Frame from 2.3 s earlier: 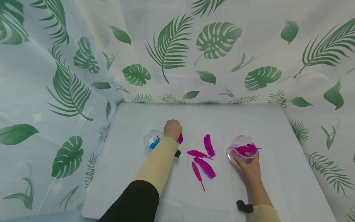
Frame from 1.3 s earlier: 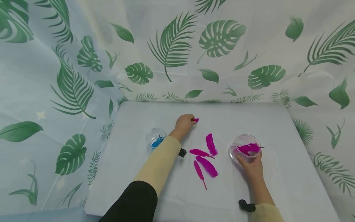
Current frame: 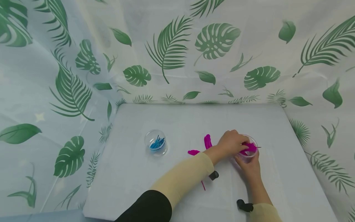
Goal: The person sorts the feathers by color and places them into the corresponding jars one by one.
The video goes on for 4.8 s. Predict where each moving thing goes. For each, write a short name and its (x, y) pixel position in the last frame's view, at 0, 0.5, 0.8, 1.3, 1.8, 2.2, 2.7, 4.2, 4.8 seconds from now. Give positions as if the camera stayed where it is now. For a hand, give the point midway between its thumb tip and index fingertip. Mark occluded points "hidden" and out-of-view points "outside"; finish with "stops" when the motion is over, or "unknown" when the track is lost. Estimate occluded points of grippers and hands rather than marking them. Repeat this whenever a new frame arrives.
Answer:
magenta feather: (247, 146) (248, 146) (238, 142) hidden hidden hidden hidden hidden hidden
slim magenta feather: (195, 152) (195, 152) (195, 152) (195, 152) (195, 152) (195, 152) (207, 155) (251, 136) (253, 145)
left hand: (254, 146) (253, 149) (246, 137) (251, 145) (219, 147) (210, 156) (210, 153) (253, 134) (257, 144)

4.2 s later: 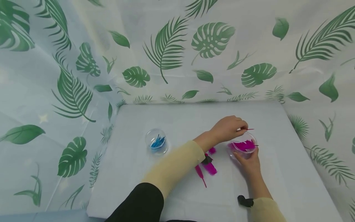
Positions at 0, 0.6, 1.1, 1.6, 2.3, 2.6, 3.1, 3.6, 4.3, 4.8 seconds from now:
slim magenta feather: (243, 129) (247, 139) (247, 142) hidden hidden hidden hidden hidden hidden hidden
slim magenta feather: hidden (198, 150) (198, 150) (198, 150) (198, 150) (202, 154) (203, 152) (204, 152) (200, 152) (206, 144)
left hand: (251, 130) (255, 140) (252, 142) (232, 132) (211, 154) (210, 154) (210, 151) (211, 150) (207, 152) (216, 144)

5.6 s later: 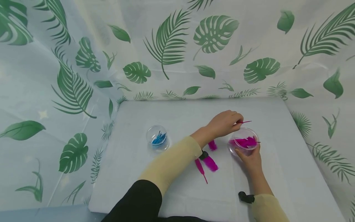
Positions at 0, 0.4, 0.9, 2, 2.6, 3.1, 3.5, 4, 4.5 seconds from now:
slim magenta feather: (240, 122) (248, 129) (247, 138) hidden hidden hidden hidden hidden hidden
fluffy magenta feather: (212, 145) (212, 145) (212, 145) (212, 145) (212, 145) (203, 130) (198, 131) (196, 132) (193, 132)
left hand: (246, 124) (256, 130) (250, 139) (219, 139) (218, 148) (218, 146) (219, 145) (219, 144) (218, 140)

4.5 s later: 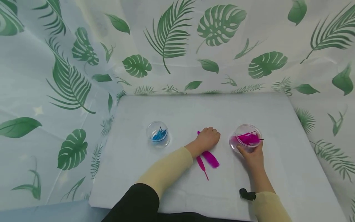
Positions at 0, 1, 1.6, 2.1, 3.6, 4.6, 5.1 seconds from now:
fluffy magenta feather: (199, 133) (263, 125) (259, 136) (256, 137) hidden hidden hidden
broad magenta feather: (210, 158) (210, 158) hidden hidden (217, 165) (243, 129) (265, 127)
left hand: (220, 137) (262, 124) (256, 137) (256, 139) (218, 161) (243, 127) (263, 126)

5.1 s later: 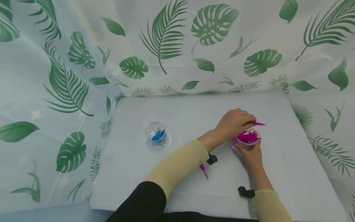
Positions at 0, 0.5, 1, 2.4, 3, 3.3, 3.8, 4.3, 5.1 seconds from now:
broad magenta feather: (257, 124) (249, 132) (249, 134) hidden hidden hidden hidden hidden hidden
narrow long-quilled magenta feather: (202, 167) (202, 167) (202, 167) (201, 168) (205, 168) (206, 168) (208, 168) (209, 166) (245, 123)
left hand: (259, 123) (253, 131) (249, 134) (207, 165) (207, 164) (208, 164) (210, 164) (211, 162) (245, 124)

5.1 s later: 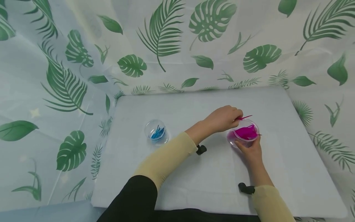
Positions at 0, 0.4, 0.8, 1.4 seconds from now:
narrow long-quilled magenta feather: (241, 118) (249, 120) (245, 129) (244, 128)
left hand: (245, 121) (255, 122) (248, 129) (246, 127)

